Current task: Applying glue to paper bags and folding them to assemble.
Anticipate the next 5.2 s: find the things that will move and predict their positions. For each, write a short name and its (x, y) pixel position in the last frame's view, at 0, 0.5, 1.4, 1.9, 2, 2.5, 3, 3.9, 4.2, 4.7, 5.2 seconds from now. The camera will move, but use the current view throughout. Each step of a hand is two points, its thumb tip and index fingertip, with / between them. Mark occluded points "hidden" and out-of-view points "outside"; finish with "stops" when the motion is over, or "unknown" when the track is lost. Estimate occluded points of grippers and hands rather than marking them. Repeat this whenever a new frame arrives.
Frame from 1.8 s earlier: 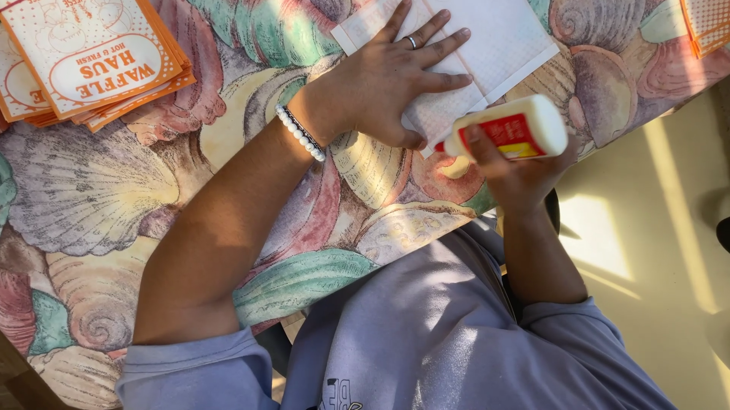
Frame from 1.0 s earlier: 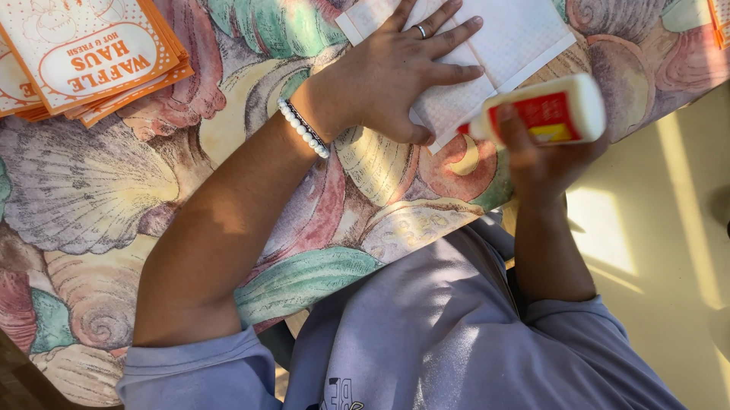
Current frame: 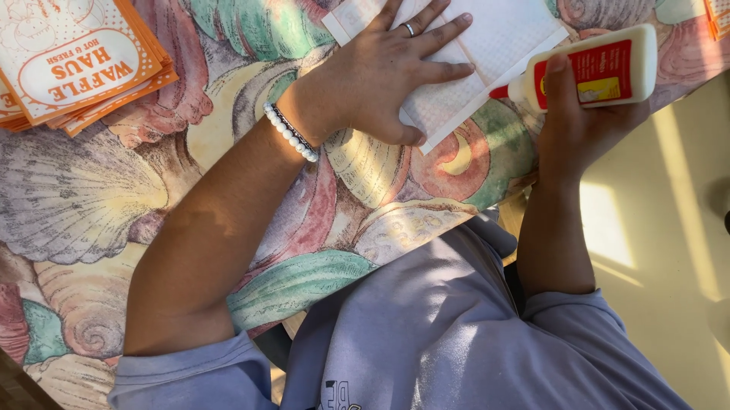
white glue bottle with red label: (584, 73) (568, 87) (673, 106) (600, 132) (584, 137) (486, 169) (497, 165) (528, 154) (519, 153) (551, 137) (566, 127)
orange and white Waffle Haus paper bag: (462, 51) (460, 48) (440, 67) (422, 57) (430, 58) (420, 68) (417, 76) (421, 76) (422, 75) (418, 72) (416, 71)
left hand: (414, 142)/(469, 69) (416, 142)/(469, 69) (453, 147)/(483, 82) (458, 121)/(465, 52) (453, 167)/(480, 109) (417, 154)/(444, 109) (402, 170)/(438, 112) (396, 171)/(438, 114) stops
right hand: (561, 58)/(597, 50) (551, 69)/(611, 77) (676, 95)/(702, 107) (573, 117)/(605, 106) (556, 124)/(608, 104) (447, 162)/(477, 164) (465, 151)/(498, 157) (497, 139)/(518, 140) (501, 132)/(569, 96) (542, 120)/(567, 104) (557, 109)/(600, 122)

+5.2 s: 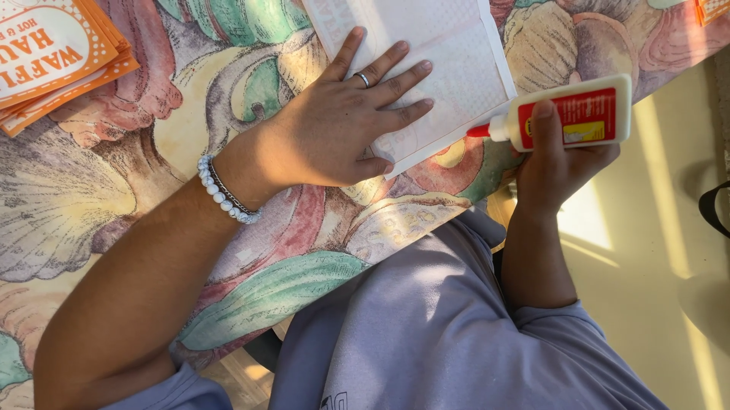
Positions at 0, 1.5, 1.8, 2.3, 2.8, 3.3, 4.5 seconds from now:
white glue bottle with red label: (562, 117) (609, 51) (624, 40) stops
orange and white Waffle Haus paper bag: (408, 59) (423, 58) (440, 73) (437, 75) (460, 107) (421, 139) (504, 138)
left hand: (386, 168)/(431, 103) (385, 150)/(438, 133) (374, 150)/(439, 149) (371, 151)/(436, 149) (382, 160)/(444, 152) (373, 6)/(401, 63) (484, 113)/(486, 79)
right hand: (554, 100)/(596, 112) (598, 26)/outside (471, 74)/outside (451, 59)/outside (489, 70)/outside (478, 82)/(487, 15) (500, 120)/outside

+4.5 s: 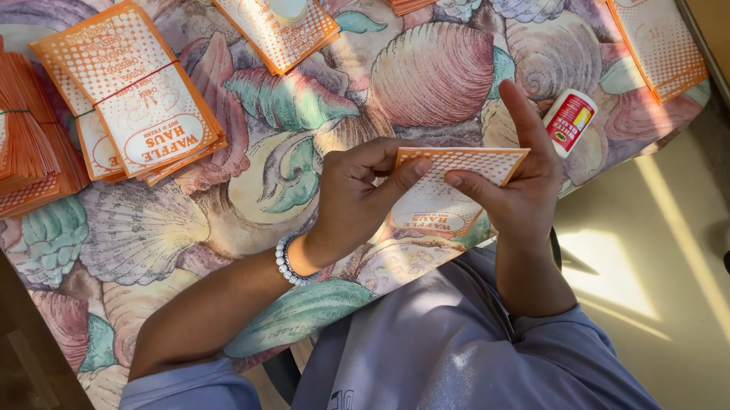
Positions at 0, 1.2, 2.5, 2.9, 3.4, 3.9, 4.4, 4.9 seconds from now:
orange and white Waffle Haus paper bag: (451, 184) (416, 194) (440, 163) (441, 164) (438, 162) (424, 164) (419, 163) (431, 162)
left hand: (428, 167)/(430, 146) (410, 150)/(408, 144) (384, 130)/(384, 127) (383, 130)/(382, 129) (379, 127)/(378, 124) (404, 206)/(409, 153) (382, 206)/(383, 153) (379, 206)/(381, 157)
right hand: (451, 173)/(511, 90) (419, 162)/(416, 136) (494, 145)/(536, 93) (498, 144)/(537, 92) (491, 129)/(520, 79) (440, 129)/(436, 114) (435, 144)/(427, 134) (488, 123)/(481, 113)

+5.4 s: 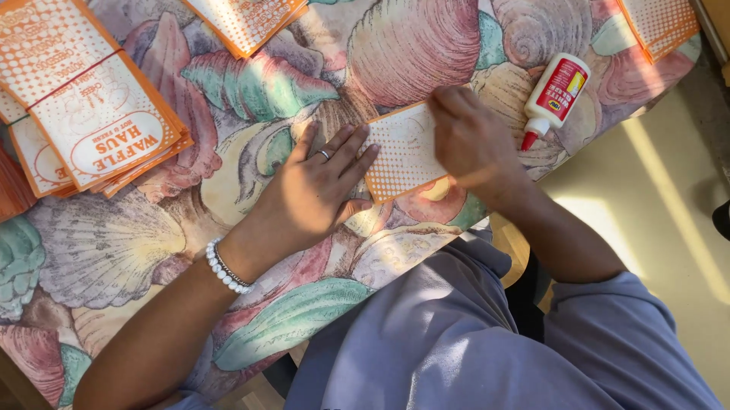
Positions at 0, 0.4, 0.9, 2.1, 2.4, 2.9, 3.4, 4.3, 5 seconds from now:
orange and white Waffle Haus paper bag: (416, 148) (438, 146) (450, 161) (629, 2) (624, 8) (604, 31) (588, 35) (583, 36) (592, 29)
small stack of folded Waffle Haus bags: (659, 25) (659, 25) (659, 25) outside outside outside outside outside outside
left hand: (373, 203)/(375, 150) (416, 230)/(406, 168) (463, 282)/(460, 234) outside outside outside outside outside outside
right hand: (439, 121)/(426, 102) (497, 154)/(544, 108) (504, 192)/(525, 156) (641, 28)/(706, 22) (638, 40)/(701, 23) (632, 42)/(706, 23) (651, 30)/(721, 27) (641, 29)/(691, 22) (634, 25)/(689, 5)

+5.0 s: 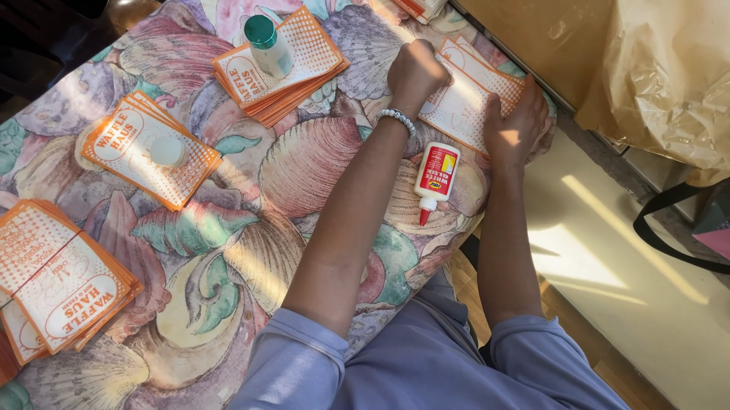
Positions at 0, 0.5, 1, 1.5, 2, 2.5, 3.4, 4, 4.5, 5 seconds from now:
small stack of folded Waffle Haus bags: (481, 77) (478, 79) (440, 78) (436, 82) (388, 36) outside (264, 87) stops
small bottle with green cap: (268, 47) (268, 47) (268, 47) (268, 47) (268, 47) (251, 39) (266, 45) (236, 78) stops
loose stack of Waffle Haus bags: (152, 149) (152, 149) (152, 149) (152, 149) (152, 149) (152, 149) (152, 149) (147, 143) (159, 136) (145, 173)
left hand: (449, 83)/(430, 76) (448, 83)/(434, 45) (421, 78)/(410, 54) (421, 75)/(407, 50) (364, 34)/(341, 26) (281, 37)/(256, 39) (297, 50)/(256, 36) (130, 174)/(114, 160) (150, 166)/(135, 155) (95, 202)/(73, 192)
right hand: (496, 97)/(531, 76) (505, 86)/(540, 70) (463, 96)/(485, 66) (468, 98)/(479, 81) (458, 38)/(462, 34) (393, 4)/outside (309, 33)/(322, 27) (164, 175)/(128, 136) (185, 152)/(156, 133) (161, 147)/(143, 99)

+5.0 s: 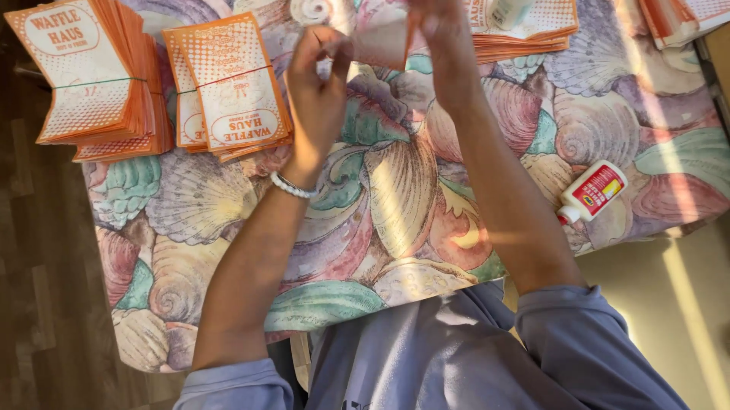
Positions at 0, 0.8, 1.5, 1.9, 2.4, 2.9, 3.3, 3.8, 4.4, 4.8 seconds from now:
loose stack of Waffle Haus bags: (376, 43) (421, 84) (435, 99) (467, 93) (462, 107) (466, 128) (474, 134) (499, 115) (532, 111) (532, 111)
orange and white Waffle Haus paper bag: hidden hidden hidden hidden (473, 102) (477, 119) (482, 124) (546, 114) (503, 141) (486, 164)
left hand: (346, 40)/(333, 22) (400, 98)/(401, 86) (405, 111)/(402, 117) (443, 106)/(443, 109) (426, 131)/(423, 138) (440, 142)/(427, 135) (453, 145)/(447, 131) (482, 126)/(471, 97) (497, 132)/(487, 141) (427, 153)/(435, 159)
right hand: (418, 24)/outside (534, 46)/(561, 30) unknown

